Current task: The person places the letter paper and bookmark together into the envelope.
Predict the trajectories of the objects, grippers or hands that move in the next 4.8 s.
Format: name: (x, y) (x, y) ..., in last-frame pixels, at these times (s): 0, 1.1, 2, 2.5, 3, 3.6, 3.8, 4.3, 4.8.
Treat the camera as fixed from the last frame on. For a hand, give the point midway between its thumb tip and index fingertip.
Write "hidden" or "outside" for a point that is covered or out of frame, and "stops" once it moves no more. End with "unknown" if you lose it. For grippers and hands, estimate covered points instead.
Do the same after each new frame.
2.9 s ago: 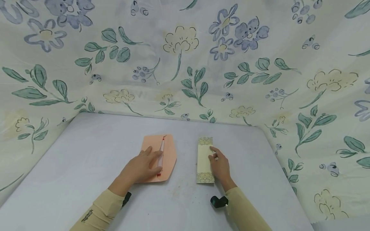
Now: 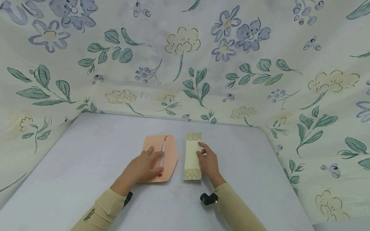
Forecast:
folded cream letter paper with patterned ends: (193, 156) (186, 156) (181, 154) (180, 154) (178, 155) (175, 157) (174, 158) (171, 158) (170, 158)
right hand: (189, 146) (182, 146) (178, 144) (177, 144) (174, 146) (171, 148) (169, 148) stops

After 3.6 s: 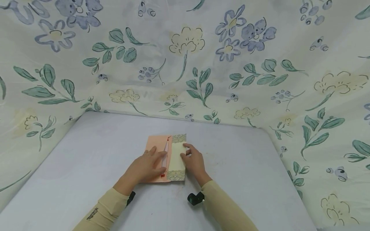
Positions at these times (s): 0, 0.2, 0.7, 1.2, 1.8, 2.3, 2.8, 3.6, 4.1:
folded cream letter paper with patterned ends: (177, 157) (176, 158) (174, 158) (173, 158) (171, 158) (169, 158) (167, 158) (165, 158) hidden
right hand: (174, 148) (172, 148) (169, 149) (170, 148) (166, 149) (163, 151) (163, 149) (161, 148) unknown

